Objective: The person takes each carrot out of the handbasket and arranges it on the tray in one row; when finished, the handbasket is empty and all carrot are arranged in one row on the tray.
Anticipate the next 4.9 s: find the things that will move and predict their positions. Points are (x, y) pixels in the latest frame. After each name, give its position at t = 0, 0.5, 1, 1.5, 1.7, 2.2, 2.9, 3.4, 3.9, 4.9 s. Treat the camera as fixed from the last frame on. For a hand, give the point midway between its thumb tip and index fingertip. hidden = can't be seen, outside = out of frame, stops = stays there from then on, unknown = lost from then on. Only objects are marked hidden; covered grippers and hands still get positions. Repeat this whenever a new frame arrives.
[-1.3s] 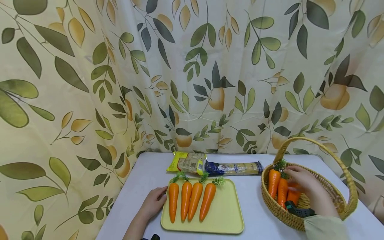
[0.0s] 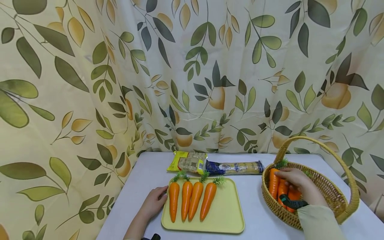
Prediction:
orange carrot with green top: (274, 182) (275, 180) (279, 176) (276, 172) (270, 173) (248, 183) (231, 197) (223, 201) stops
right hand: (283, 172) (287, 169) (293, 163) (288, 159) (280, 159) (257, 167) (239, 182) (231, 186) (229, 187) (244, 175)

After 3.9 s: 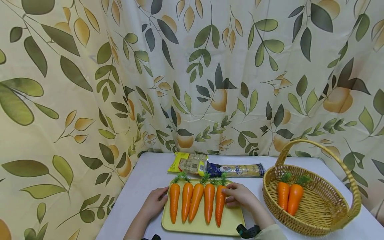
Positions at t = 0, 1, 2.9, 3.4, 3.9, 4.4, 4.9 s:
orange carrot with green top: (295, 198) (295, 198) hidden hidden (291, 193) (289, 188) (283, 183)
right hand: (230, 189) (245, 177) unknown

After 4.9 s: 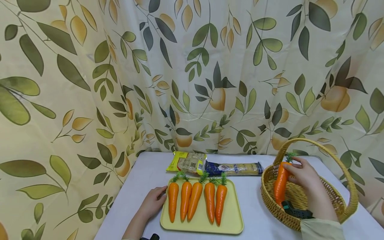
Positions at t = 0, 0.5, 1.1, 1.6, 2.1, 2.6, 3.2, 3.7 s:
orange carrot with green top: (220, 203) (220, 203) (220, 203) (220, 203) (215, 201) (212, 201) stops
orange carrot with green top: (281, 181) (266, 181) (240, 199) (231, 204) (225, 204) stops
right hand: (295, 160) (276, 159) (245, 177) (236, 183) (231, 183) stops

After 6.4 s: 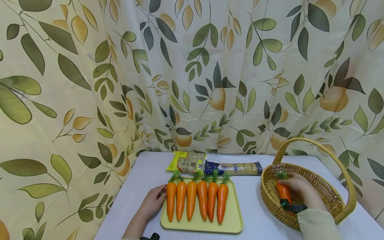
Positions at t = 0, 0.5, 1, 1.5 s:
orange carrot with green top: (284, 192) (285, 188) (286, 178) hidden
right hand: (289, 177) (292, 169) (295, 159) unknown

